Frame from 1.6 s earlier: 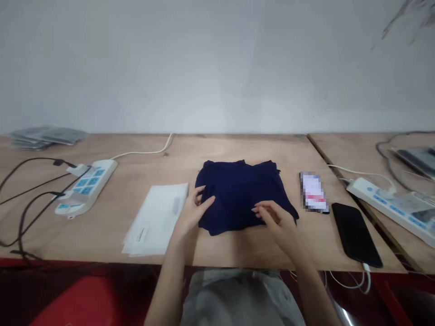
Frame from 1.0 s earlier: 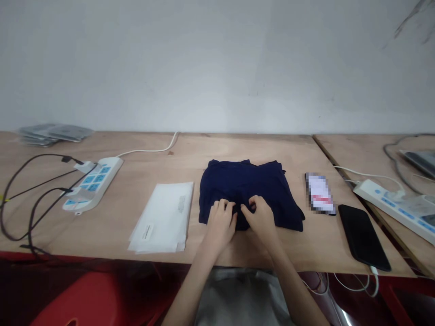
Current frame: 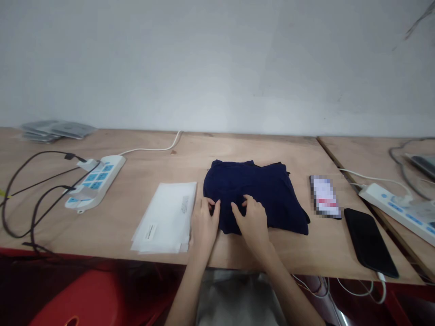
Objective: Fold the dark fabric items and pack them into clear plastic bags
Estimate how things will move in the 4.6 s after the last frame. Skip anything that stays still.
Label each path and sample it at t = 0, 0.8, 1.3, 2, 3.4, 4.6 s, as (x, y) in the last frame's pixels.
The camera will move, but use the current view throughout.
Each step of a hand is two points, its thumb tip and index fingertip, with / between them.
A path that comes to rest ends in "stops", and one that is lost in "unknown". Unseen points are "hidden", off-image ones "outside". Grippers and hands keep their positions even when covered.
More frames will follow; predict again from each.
navy blue underwear: (230, 213) (233, 215) (275, 229) (262, 220) (248, 202) (256, 185)
clear plastic bag: (167, 216) (168, 214) (236, 189) (242, 195) (244, 204) (256, 185)
left hand: (217, 201)/(215, 205) (185, 215)/(187, 215) (238, 208)/(245, 201) (241, 224)/(250, 199) (240, 236)/(238, 252) (235, 230)/(241, 243)
right hand: (235, 203)/(241, 198) (239, 208)/(240, 204) (288, 219)/(279, 217) (261, 207)/(257, 202) (256, 234)/(254, 244) (264, 179)/(261, 185)

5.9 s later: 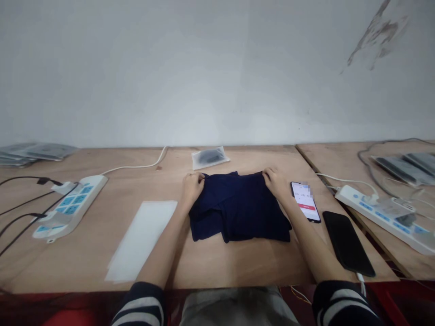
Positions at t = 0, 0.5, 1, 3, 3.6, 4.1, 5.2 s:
navy blue underwear: (239, 205) (240, 210) (239, 220) (239, 209) (229, 220) (226, 219) (253, 244)
clear plastic bag: (141, 236) (141, 236) (141, 236) (141, 236) (141, 236) (145, 240) (231, 206)
left hand: (202, 180)/(205, 178) (193, 197)/(194, 197) (215, 240)/(220, 227) unknown
right hand: (265, 174)/(261, 175) (288, 202)/(284, 202) (286, 226)/(279, 217) (242, 224)/(238, 217) (237, 214)/(245, 212) (234, 217)/(234, 208) (255, 235)/(248, 219)

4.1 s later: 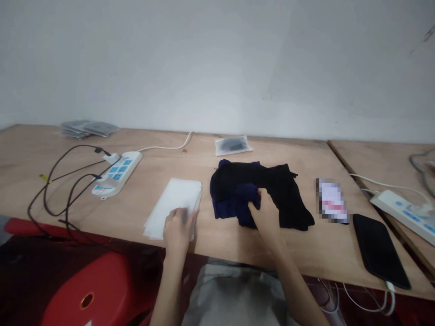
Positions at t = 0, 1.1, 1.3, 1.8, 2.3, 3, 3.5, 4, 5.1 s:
navy blue underwear: (245, 202) (273, 227) (274, 228) (269, 213) (255, 200) (252, 210) (254, 205) (252, 188) (264, 147)
black underwear: (266, 184) (266, 184) (266, 184) (266, 184) (266, 184) (266, 184) (266, 184) (266, 184) (258, 192)
clear plastic bag: (175, 206) (258, 187) (262, 188) (255, 202) (255, 197) (256, 211) (258, 205) (256, 186) (264, 148)
left hand: (191, 210)/(187, 211) (246, 208)/(257, 188) (250, 214)/(260, 191) (255, 233)/(269, 202) (258, 222)/(269, 191) (279, 188)/(280, 192) (278, 184)/(278, 188) (253, 153)/(254, 152) (223, 165)/(227, 163)
right hand: (253, 201)/(254, 193) (276, 219)/(269, 204) (275, 218)/(263, 207) (265, 204)/(263, 209) (260, 199)/(256, 186) (279, 191)/(278, 200) (257, 225)/(258, 234) (269, 208)/(265, 216) (280, 169)/(274, 166)

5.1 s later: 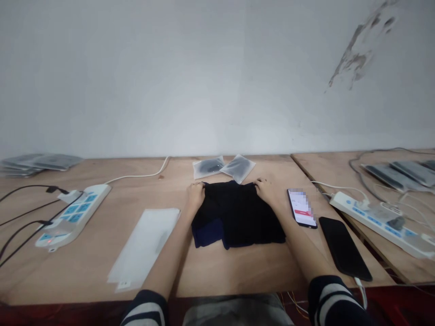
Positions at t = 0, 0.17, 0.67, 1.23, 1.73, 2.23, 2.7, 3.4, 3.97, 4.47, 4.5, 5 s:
black underwear: (238, 212) (238, 211) (243, 209) (238, 226) (235, 228) (233, 230) (214, 233) (233, 221) (224, 224) (222, 227) (223, 227) (241, 227)
clear plastic bag: (144, 244) (144, 244) (144, 244) (144, 244) (144, 244) (144, 244) (144, 244) (144, 244) (144, 244) (153, 239) (153, 239) (165, 228)
left hand: (203, 188)/(207, 186) (202, 189)/(207, 187) (196, 207)/(197, 205) (207, 243)/(211, 236) (271, 252)/(274, 242) (239, 224)/(237, 218) (198, 228)/(193, 219) (228, 211)/(236, 223) (205, 223)/(206, 223) (168, 247)/(163, 245) (169, 247)/(164, 245) (172, 239)/(171, 232)
right hand: (256, 186)/(251, 183) (258, 185)/(255, 184) (286, 204)/(279, 200) (289, 231)/(283, 221) (275, 209)/(270, 208) (256, 214)/(251, 211) (231, 224)/(234, 225) (235, 228)/(231, 216) (229, 219)/(236, 215) (231, 223)/(229, 215) (232, 223)/(230, 214) (246, 223)/(249, 214)

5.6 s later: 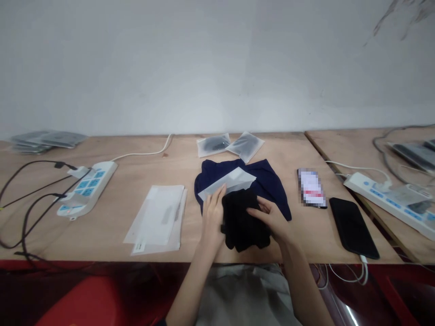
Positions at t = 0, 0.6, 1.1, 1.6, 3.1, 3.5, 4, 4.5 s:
black underwear: (245, 219) (245, 209) (237, 201) (232, 202) (282, 144) (266, 142) (270, 143) (270, 143)
navy blue underwear: (217, 173) (217, 173) (217, 173) (217, 173) (217, 173) (217, 173) (217, 173) (240, 199)
clear plastic bag: (226, 185) (223, 194) (222, 197) (229, 202) (282, 145) (267, 143) (270, 144) (270, 144)
left hand: (224, 205)/(228, 186) (232, 223)/(237, 194) (234, 220)/(231, 190) (244, 195)/(251, 192) (212, 184)/(213, 179) (212, 214)/(217, 206) (205, 218)/(209, 214) (193, 229)/(197, 228)
right hand: (248, 209)/(244, 196) (244, 195)/(241, 192) (240, 209)/(236, 198) (259, 193)/(259, 196) (303, 148)/(297, 150) (268, 150)/(269, 142) (276, 211)/(270, 205) (294, 219)/(290, 215)

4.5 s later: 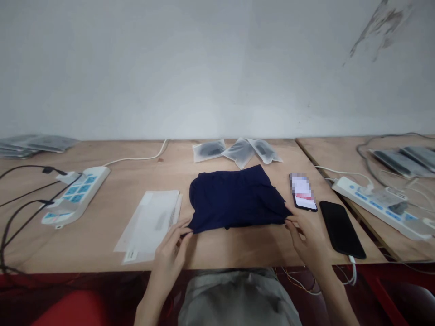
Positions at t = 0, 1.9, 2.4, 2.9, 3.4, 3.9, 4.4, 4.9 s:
navy blue underwear: (235, 203) (219, 201) (224, 206) (227, 203) (226, 207) (225, 207) (229, 209) (256, 206)
clear plastic bag: (150, 222) (150, 222) (150, 222) (150, 222) (150, 222) (153, 217) (154, 217) (199, 197)
left hand: (188, 234)/(192, 234) (201, 197)/(193, 189) (210, 203)/(213, 199) (223, 200)/(225, 196) (214, 200)/(212, 201) (169, 223)/(163, 221) (163, 227)/(164, 226) (199, 209)/(203, 200)
right hand: (288, 223)/(284, 219) (223, 218)/(214, 207) (230, 203)/(236, 205) (233, 205)/(228, 200) (229, 205)/(234, 200) (229, 206)/(229, 199) (231, 206)/(232, 200) (255, 207)/(252, 197)

